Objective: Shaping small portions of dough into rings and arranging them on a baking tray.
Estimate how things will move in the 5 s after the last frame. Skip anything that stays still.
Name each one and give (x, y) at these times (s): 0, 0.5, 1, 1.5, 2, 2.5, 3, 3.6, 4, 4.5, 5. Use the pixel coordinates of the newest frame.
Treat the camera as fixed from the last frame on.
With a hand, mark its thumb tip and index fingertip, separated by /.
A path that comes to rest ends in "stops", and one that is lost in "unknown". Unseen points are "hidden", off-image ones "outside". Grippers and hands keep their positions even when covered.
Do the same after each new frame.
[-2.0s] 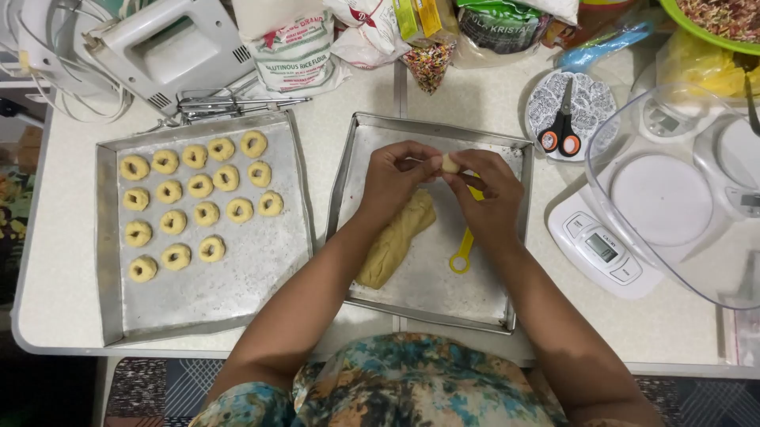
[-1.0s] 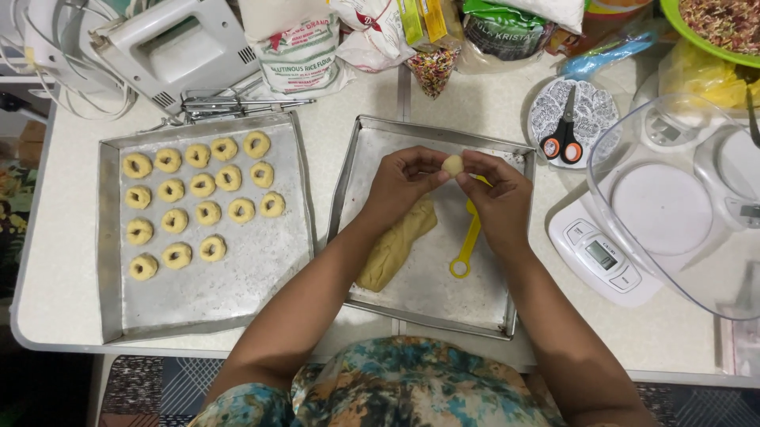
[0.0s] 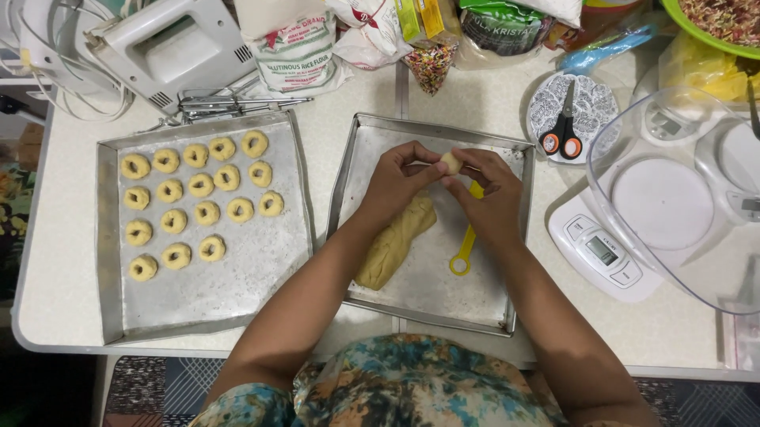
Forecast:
small dough piece (ring): (451, 163) (454, 167) (446, 173) (453, 171) (458, 177) (454, 172) (446, 167) (451, 164) (451, 166) (450, 170) (449, 174)

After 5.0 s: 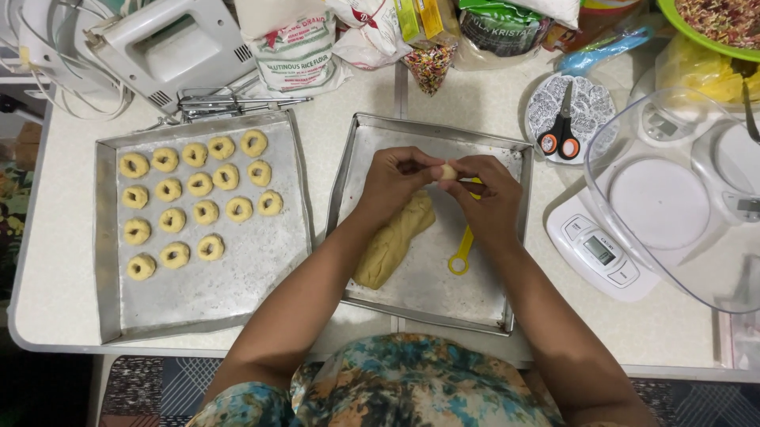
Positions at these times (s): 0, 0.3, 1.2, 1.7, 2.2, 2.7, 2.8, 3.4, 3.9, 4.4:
left hand: (447, 170)/(444, 163) (441, 158)/(443, 143) (455, 171)/(455, 158) (453, 168)/(452, 163) (445, 159)/(444, 164) (449, 163)/(447, 162) (453, 171)/(448, 166) (446, 173)/(446, 169) (438, 174)/(444, 178) (442, 168)/(451, 168)
right hand: (444, 180)/(453, 160) (447, 174)/(454, 157) (458, 165)/(462, 154) (455, 166)/(462, 151) (445, 172)/(455, 156) (448, 173)/(455, 148) (452, 172)/(457, 148) (449, 179)/(452, 150) (443, 178)/(469, 140) (465, 165)/(480, 139)

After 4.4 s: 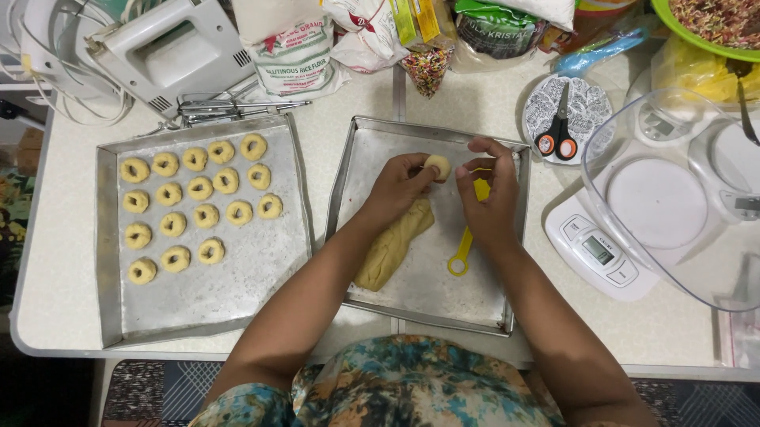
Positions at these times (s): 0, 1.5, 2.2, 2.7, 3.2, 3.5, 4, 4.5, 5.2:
small dough piece (ring): (437, 167) (446, 170) (448, 176) (449, 177) (446, 177) (448, 178) (443, 177) (449, 179) (451, 167)
left hand: (441, 169)/(449, 170) (445, 173)/(449, 176) (444, 180)/(454, 177) (446, 182)/(453, 181) (449, 178)/(455, 182) (451, 175)/(455, 183) (449, 183)/(447, 185) (443, 167)/(451, 184) (446, 166)/(453, 174)
right hand: (463, 167)/(477, 141) (445, 173)/(438, 182) (463, 167)/(448, 180) (464, 166)/(454, 183) (461, 165)/(447, 183) (462, 163)/(450, 180) (455, 168)/(448, 185) (463, 164)/(452, 181) (452, 165)/(449, 166)

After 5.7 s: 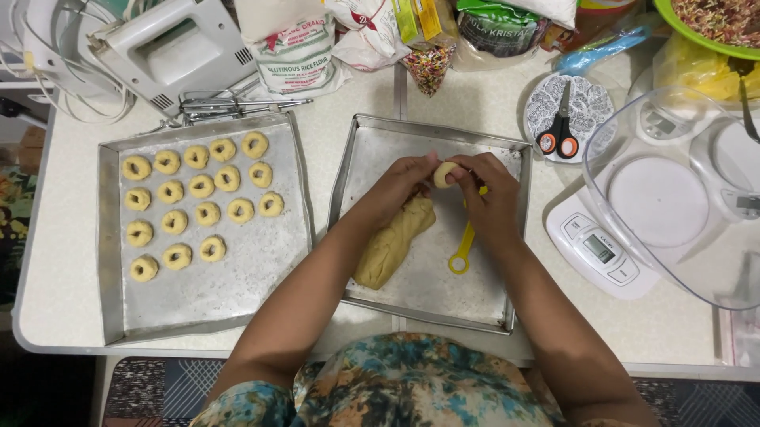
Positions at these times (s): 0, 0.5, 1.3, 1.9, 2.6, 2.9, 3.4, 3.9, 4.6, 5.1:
small dough piece (ring): (446, 174) (446, 176) (449, 171) (444, 176) (445, 169) (445, 169) (447, 168) (446, 169) (447, 173) (241, 250)
left hand: (435, 154)/(446, 178) (449, 163)/(450, 183) (441, 164)/(452, 179) (442, 160)/(447, 175) (435, 151)/(446, 170) (436, 154)/(444, 172) (439, 157)/(447, 176) (439, 152)/(451, 171) (444, 184)/(438, 178) (234, 253)/(230, 242)
right hand: (459, 163)/(449, 157) (456, 164)/(447, 160) (464, 157)/(447, 154) (453, 168)/(445, 160) (451, 168)/(463, 146) (455, 168)/(465, 148) (457, 164)/(451, 151) (451, 167)/(444, 156) (452, 176)/(450, 168) (451, 174)/(457, 152)

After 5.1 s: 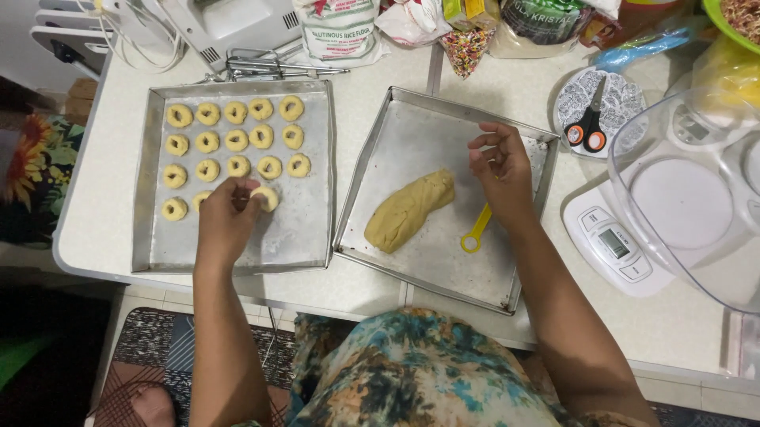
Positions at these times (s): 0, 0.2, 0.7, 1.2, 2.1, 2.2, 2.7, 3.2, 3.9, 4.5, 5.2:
large log of dough: (407, 209) (407, 209) (407, 209) (407, 209) (412, 193) (415, 192) (408, 179) stops
yellow plastic spatula: (489, 205) (489, 205) (489, 205) (489, 205) (489, 205) (489, 205) (489, 205) (489, 205) (493, 194) (481, 197) (481, 192)
left hand: (259, 199)/(256, 189) (268, 212)/(254, 191) (273, 211)/(258, 187) (344, 193)/(331, 169) (421, 173)/(421, 169) (426, 171)/(426, 168) (448, 203)/(445, 150) (445, 174)/(439, 161) (446, 168)/(448, 158) (448, 168)/(445, 162) (449, 166)/(442, 162)
right hand: (474, 148)/(483, 128) (476, 148)/(484, 129) (476, 148)/(483, 129) (474, 153)/(473, 148) (446, 168)/(443, 145) (442, 173)/(442, 149) (444, 174)/(445, 155) (477, 154)/(492, 138) (491, 189)/(508, 163) (478, 190)/(479, 204) (480, 188)/(481, 202)

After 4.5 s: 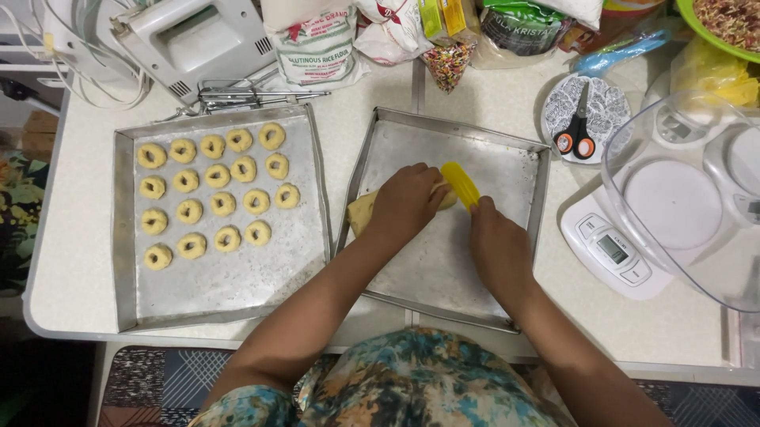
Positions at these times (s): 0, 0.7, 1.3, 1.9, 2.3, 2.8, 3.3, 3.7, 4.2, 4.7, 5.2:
yellow plastic spatula: (477, 213) (477, 209) (464, 199) (457, 188) (467, 203) (512, 189) (494, 189) stops
small strip of dough: hidden hidden hidden hidden hidden (452, 175) (461, 189) (467, 199) (477, 154) (464, 168) (459, 167)
left hand: (443, 189)/(439, 182) (443, 187)/(435, 182) (440, 186)/(434, 181) (440, 182)/(433, 181) (435, 180)/(432, 177) (438, 182)/(430, 177) (436, 184)/(430, 178) (435, 181)/(430, 176) (469, 157)/(467, 140) (470, 183)/(469, 153) (461, 170)/(458, 160)
right hand: (476, 210)/(477, 223) (477, 208)/(479, 220) (468, 211)/(468, 212) (463, 202)/(462, 201) (476, 221)/(472, 219) (515, 182)/(514, 176) (464, 194)/(444, 165) (468, 204)/(463, 196) (467, 163)/(475, 141) (469, 167)/(469, 160) (462, 171)/(460, 161)

